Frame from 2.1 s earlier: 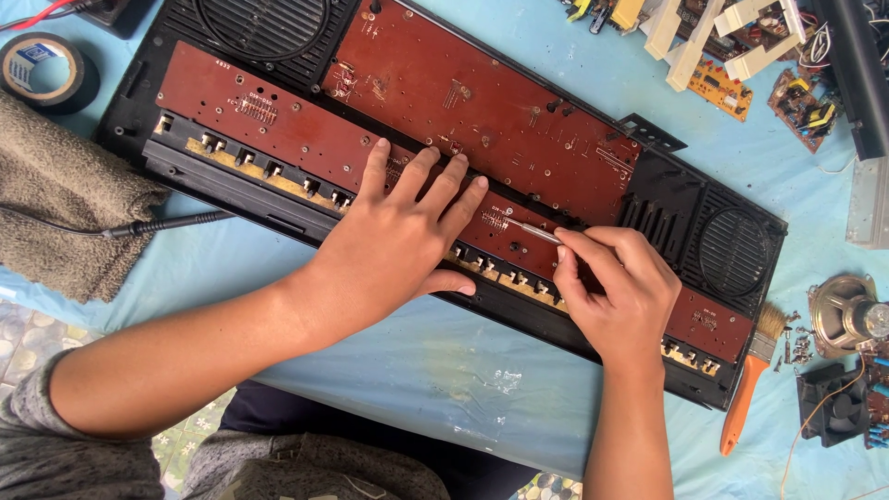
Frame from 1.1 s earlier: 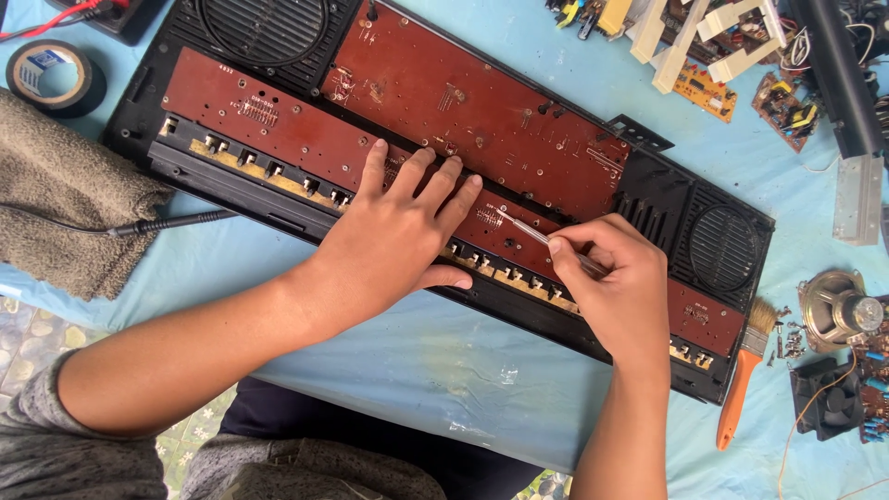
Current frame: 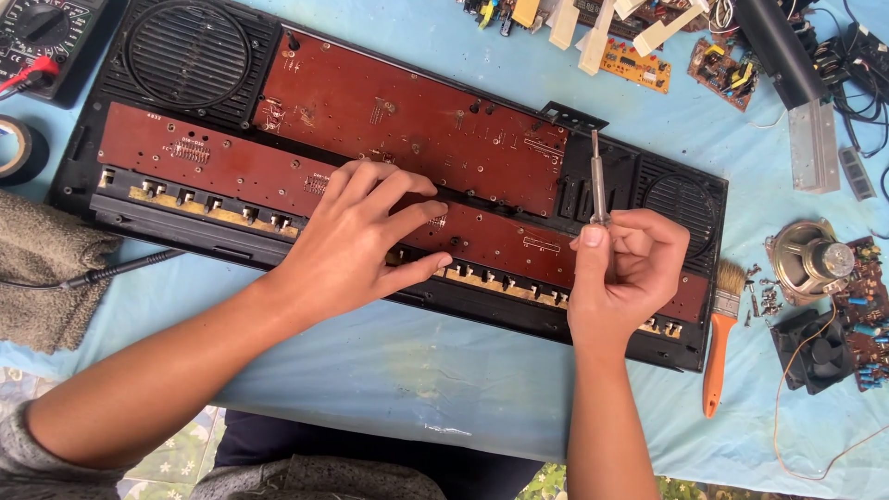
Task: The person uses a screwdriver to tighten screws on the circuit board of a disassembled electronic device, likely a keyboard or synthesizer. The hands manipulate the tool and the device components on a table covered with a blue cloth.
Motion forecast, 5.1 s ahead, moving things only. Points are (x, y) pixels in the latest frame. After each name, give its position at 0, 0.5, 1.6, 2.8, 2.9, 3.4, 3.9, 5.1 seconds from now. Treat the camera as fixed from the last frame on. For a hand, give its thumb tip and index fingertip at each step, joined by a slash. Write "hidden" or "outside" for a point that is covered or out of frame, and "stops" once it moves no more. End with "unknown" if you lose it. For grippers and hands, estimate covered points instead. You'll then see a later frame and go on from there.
slim screwdriver with clear handle: (600, 203) (597, 202) (589, 205) (585, 205) (586, 204) (590, 205) (586, 207) (574, 210)
left hand: (446, 255)/(440, 209) (442, 246)/(439, 213) (425, 215)/(421, 211) (429, 209)/(424, 202) (432, 204)/(425, 199) (434, 212)/(424, 207) (435, 221)/(431, 214) (417, 212)/(428, 211)
right hand: (596, 227)/(621, 225) (596, 225)/(618, 220) (590, 229)/(610, 218) (585, 228)/(606, 214) (586, 228)/(606, 214) (590, 226)/(607, 214) (589, 230)/(604, 218) (580, 232)/(596, 221)

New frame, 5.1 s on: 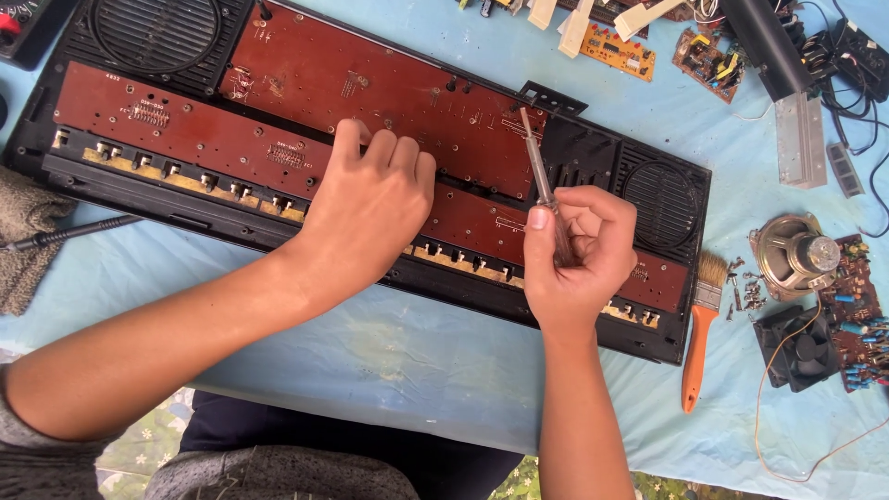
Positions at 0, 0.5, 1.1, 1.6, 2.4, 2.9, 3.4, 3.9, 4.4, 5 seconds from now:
slim screwdriver with clear handle: (543, 185) (554, 184) (549, 187) (553, 186) (558, 187) (555, 188) (558, 189) stops
left hand: (386, 189)/(396, 187) (392, 190)/(386, 184) (413, 189)/(399, 183) (420, 192)/(401, 180) (395, 180)/(383, 185) (406, 184)/(393, 182) (387, 174)/(390, 187) (400, 196)/(399, 198) stops
right hand: (549, 208)/(566, 195) (557, 207)/(576, 197) (553, 209)/(572, 198) (555, 209)/(575, 198) (560, 211)/(581, 197) (554, 211)/(577, 205) (556, 212)/(580, 205) (560, 211)/(578, 198) (560, 211)/(579, 199) (564, 210)/(585, 196)

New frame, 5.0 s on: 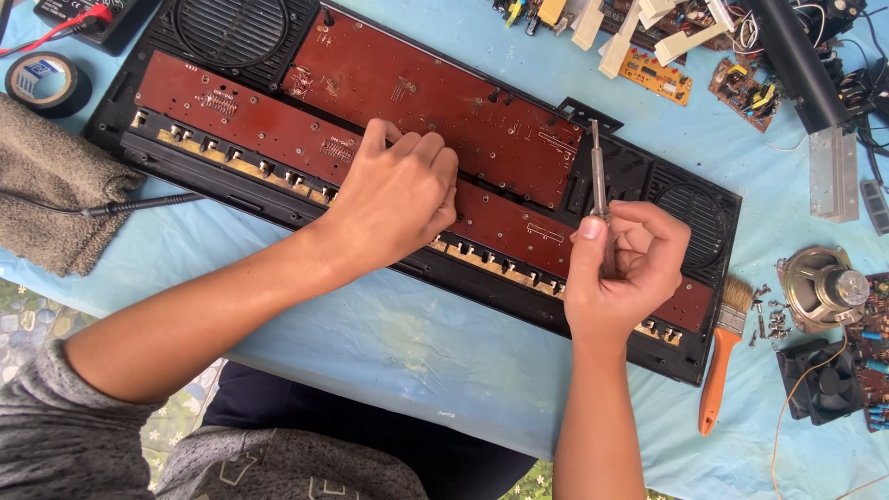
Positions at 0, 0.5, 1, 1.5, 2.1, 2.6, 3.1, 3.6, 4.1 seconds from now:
slim screwdriver with clear handle: (600, 196) (589, 197) (603, 191) (575, 167) (560, 156) (559, 155) (564, 154) stops
right hand: (599, 219)/(620, 207) (590, 218)/(610, 209) (602, 209)/(625, 199) (574, 177)/(579, 163) (565, 163)/(569, 151) (565, 163)/(573, 155) (570, 163)/(578, 154) stops

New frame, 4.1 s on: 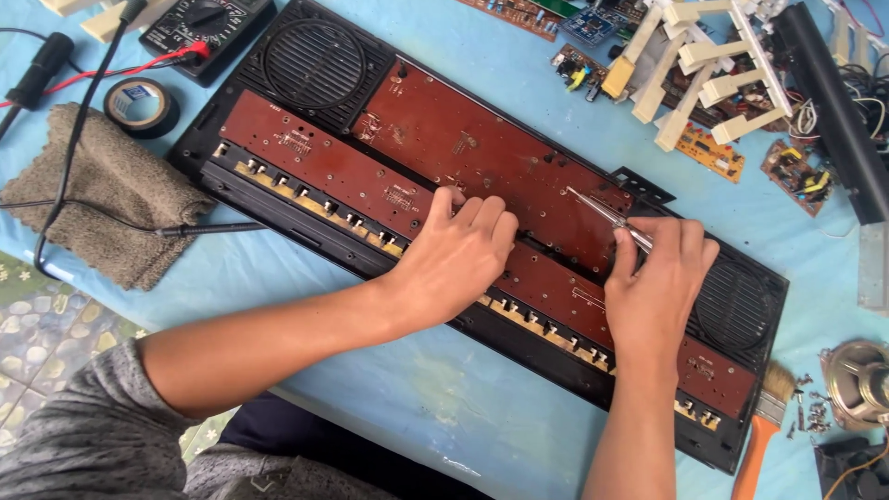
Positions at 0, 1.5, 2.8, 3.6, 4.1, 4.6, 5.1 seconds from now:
slim screwdriver with clear handle: (615, 219) (617, 221) (618, 224) (616, 223) (609, 223) (609, 221) (637, 229)
right hand: (622, 234)/(634, 230) (623, 232)/(634, 231) (628, 230)/(628, 229) (627, 229)/(623, 229) (620, 231)/(620, 226) (619, 231)/(622, 230) (649, 243)/(652, 236)

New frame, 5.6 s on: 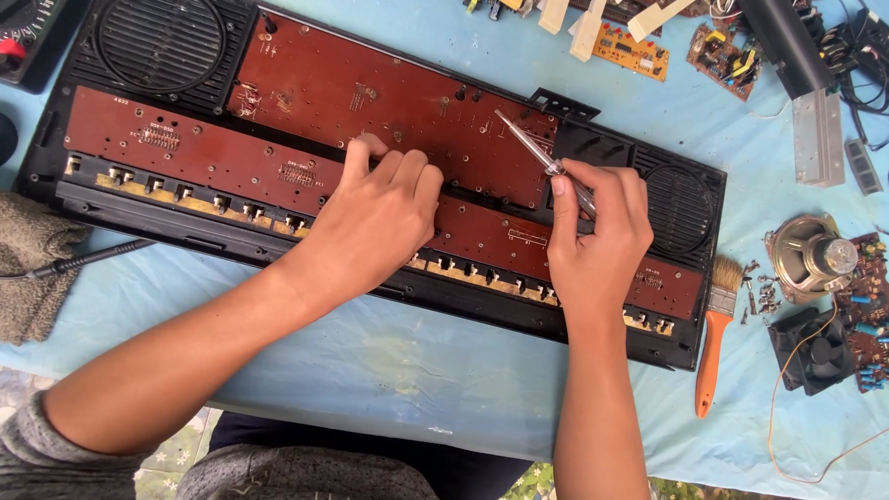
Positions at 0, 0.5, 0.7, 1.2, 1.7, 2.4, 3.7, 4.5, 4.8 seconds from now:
slim screwdriver with clear handle: (550, 165) (562, 166) (552, 169) (557, 170) (555, 172) (554, 175) (539, 180) (525, 182) (527, 185)
right hand: (566, 174)/(563, 166) (580, 177)/(577, 170) (569, 180)/(568, 169) (575, 182)/(573, 173) (573, 183)/(572, 173) (573, 185)/(572, 175) (553, 188)/(553, 181) (537, 189)/(538, 184) (539, 189)/(540, 184)

